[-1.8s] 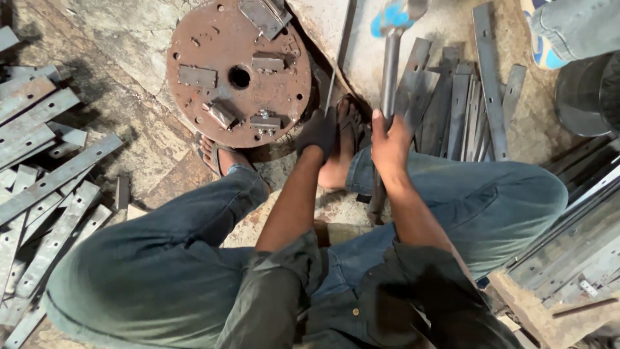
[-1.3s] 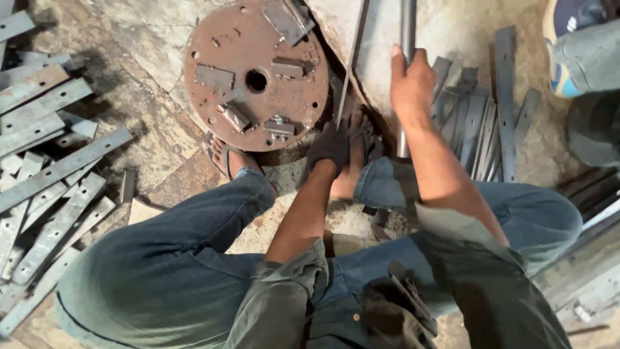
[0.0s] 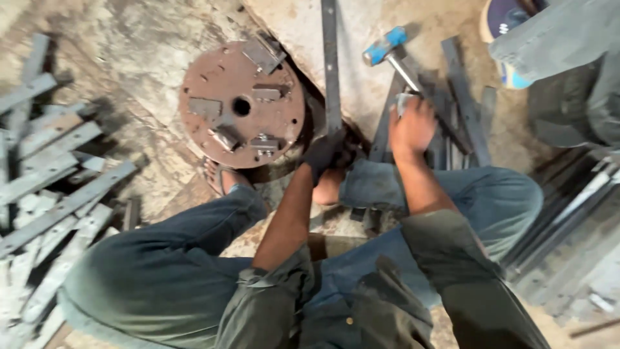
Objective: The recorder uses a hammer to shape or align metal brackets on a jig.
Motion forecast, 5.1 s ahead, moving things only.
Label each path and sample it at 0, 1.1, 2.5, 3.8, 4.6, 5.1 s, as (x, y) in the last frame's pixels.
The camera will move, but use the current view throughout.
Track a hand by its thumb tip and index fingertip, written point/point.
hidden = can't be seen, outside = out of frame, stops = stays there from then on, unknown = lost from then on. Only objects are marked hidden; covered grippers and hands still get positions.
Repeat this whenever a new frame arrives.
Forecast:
flat steel strip with holes: (331, 63) (327, 74) (334, 66) (351, 108) (359, 107) (370, 106)
flat steel strip with holes: (404, 121) (487, 92) (444, 37) (469, 95) stops
thin square steel bar: hidden hidden hidden (294, 144) (327, 114) (340, 112)
left hand: (342, 131)/(349, 145) (333, 131)/(339, 145) (339, 131)/(341, 146) (351, 178)/(345, 192) (319, 154)/(310, 149) (336, 77)/(338, 62)
right hand: (392, 111)/(410, 106) (486, 39)/(506, 19) (417, 84)/(456, 59) (359, 108)/(346, 118) (355, 121)/(357, 115) (365, 122)/(376, 95)

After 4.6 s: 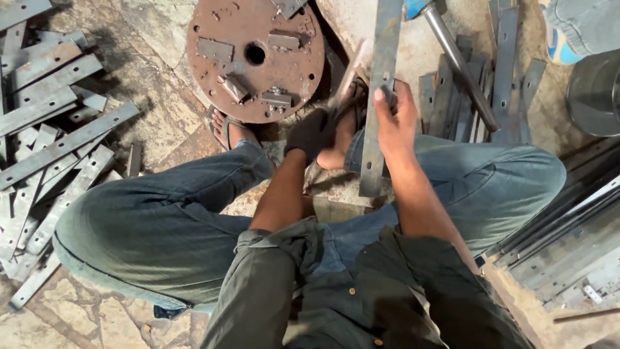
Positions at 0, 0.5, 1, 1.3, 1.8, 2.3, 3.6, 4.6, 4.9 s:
blue-headed hammer with steel handle: (450, 48) (450, 48) (450, 48) (450, 48) (450, 48) (450, 48) (450, 48) (450, 48) (436, 56)
flat steel strip with holes: (384, 78) (397, 78) (393, 75) (400, 72) (401, 68) (399, 65) (345, 86) (292, 88) (286, 90)
thin square steel bar: (347, 82) (364, 83) (374, 85) (381, 83) (384, 82) (382, 80) (312, 98) (283, 128) (283, 128)
left hand: (333, 125)/(324, 119) (364, 39)/(368, 22) (376, 43)/(379, 28) (383, 45)/(386, 29) (385, 47)/(385, 32) (383, 49)/(381, 34) (303, 149)/(302, 150) (296, 130)/(291, 130) (287, 140)/(289, 131)
right hand: (378, 93)/(381, 86) (389, 95)/(405, 65) (385, 93)/(400, 64) (391, 88)/(407, 59) (392, 85)/(409, 56) (391, 83)/(402, 56) (342, 98)/(345, 92) (286, 101)/(294, 86) (395, 68)/(415, 41)

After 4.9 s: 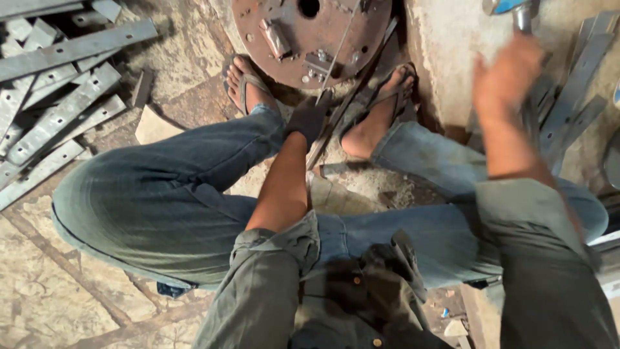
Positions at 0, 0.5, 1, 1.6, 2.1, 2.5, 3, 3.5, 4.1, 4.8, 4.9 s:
blue-headed hammer with steel handle: (525, 63) (514, 59) (487, 53) (371, 82) (363, 77) (436, 73) (407, 65) (382, 71) (372, 82) (383, 79) (399, 80)
flat steel strip with holes: (339, 48) (337, 49) (337, 50) (334, 61) (333, 53) (342, 52) (345, 45) (346, 48) (361, 20) (354, 16) (354, 30)
left hand: (323, 106)/(327, 96) (324, 96)/(318, 101) (327, 97)/(318, 106) (329, 94)/(322, 104) (327, 95)/(318, 105) (327, 100)/(321, 110) (327, 106)/(322, 115) (328, 115)/(322, 117) (341, 79)/(332, 85) (342, 80)/(333, 88) (338, 84)/(331, 92)
right hand: (473, 62)/(510, 38) (502, 73)/(527, 65) (481, 62)/(489, 71) (365, 98)/(381, 94) (360, 102)/(377, 98) (398, 88)/(406, 81) (385, 83)/(395, 79) (371, 93)/(382, 99) (364, 98)/(381, 98) (375, 101)/(389, 100) (388, 98)/(398, 96)

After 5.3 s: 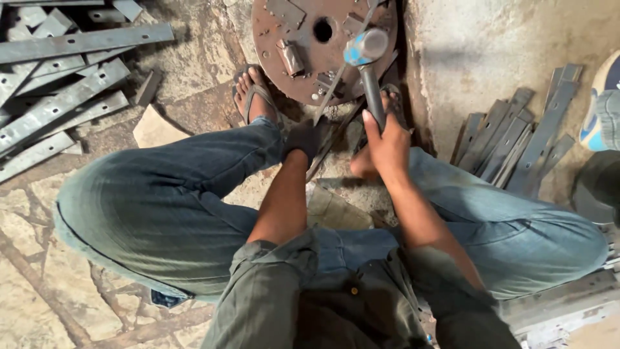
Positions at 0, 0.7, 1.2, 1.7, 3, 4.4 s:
blue-headed hammer with steel handle: (374, 99) (405, 89) (506, 79) (510, 100) stops
flat steel strip with holes: (349, 58) (354, 58) (367, 54) (464, 66) (462, 105) (463, 103)
thin square steel bar: (349, 118) (349, 118) (349, 118) (349, 118) (430, 70) (439, 100)
left hand: (325, 116)/(317, 122) (328, 121)/(320, 128) (352, 114)/(338, 121) (416, 149)/(409, 121) (424, 89)/(428, 70) (455, 87)/(456, 82)
right hand: (366, 112)/(378, 115) (395, 97)/(392, 114) (480, 88)/(498, 79) (411, 103)/(415, 103) (447, 125)/(447, 123) (448, 119)/(447, 121)

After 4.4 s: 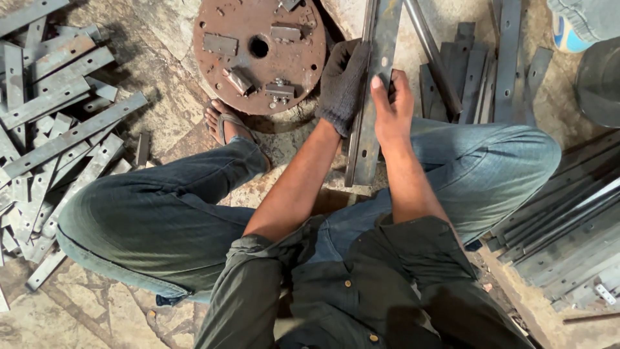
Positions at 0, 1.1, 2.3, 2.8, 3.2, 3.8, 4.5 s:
thin square steel bar: (363, 70) (362, 78) (360, 73) (347, 65) (356, 67) stops
left hand: (364, 52)/(367, 48) (365, 52)/(368, 54) (362, 50)/(364, 50) (346, 44)/(351, 45) (354, 49)/(359, 49) (359, 51)/(361, 53) (360, 54)/(362, 57)
right hand: (375, 81)/(378, 83) (376, 80)/(378, 82) (375, 79)/(377, 78) (388, 80)/(384, 69) (374, 80)/(385, 62) (376, 76)/(385, 58) (376, 74)/(386, 56)

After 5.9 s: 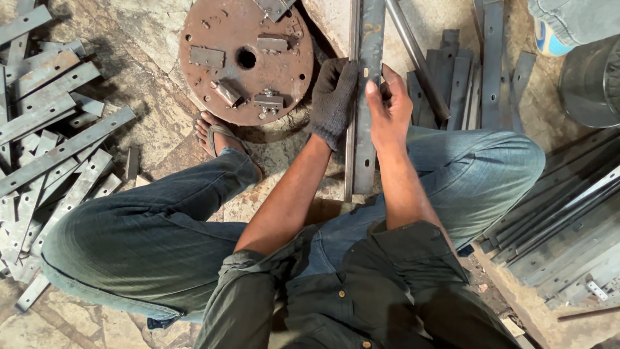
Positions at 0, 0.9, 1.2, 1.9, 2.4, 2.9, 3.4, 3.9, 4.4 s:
flat steel strip with holes: (370, 73) (382, 71) (383, 71) (363, 66) (365, 75) (366, 75) (364, 74) (357, 77) (378, 76)
thin square steel bar: (352, 82) (347, 69) (344, 62) (355, 67) (357, 79) (359, 79) (356, 79) (348, 82) (329, 70)
left hand: (352, 67)/(355, 68) (345, 65)/(351, 68) (342, 60)/(347, 64) (357, 63)/(348, 36) (354, 61)/(352, 42) (358, 64)/(356, 50) (357, 62)/(356, 52) (351, 59)/(349, 61) (323, 99)/(315, 103)
right hand: (368, 84)/(377, 65) (390, 89)/(384, 75) (392, 87)/(376, 76) (363, 87)/(368, 65) (368, 85)/(371, 61) (369, 85)/(375, 62) (368, 86)/(374, 64) (355, 92)/(367, 68) (364, 84)/(387, 62)

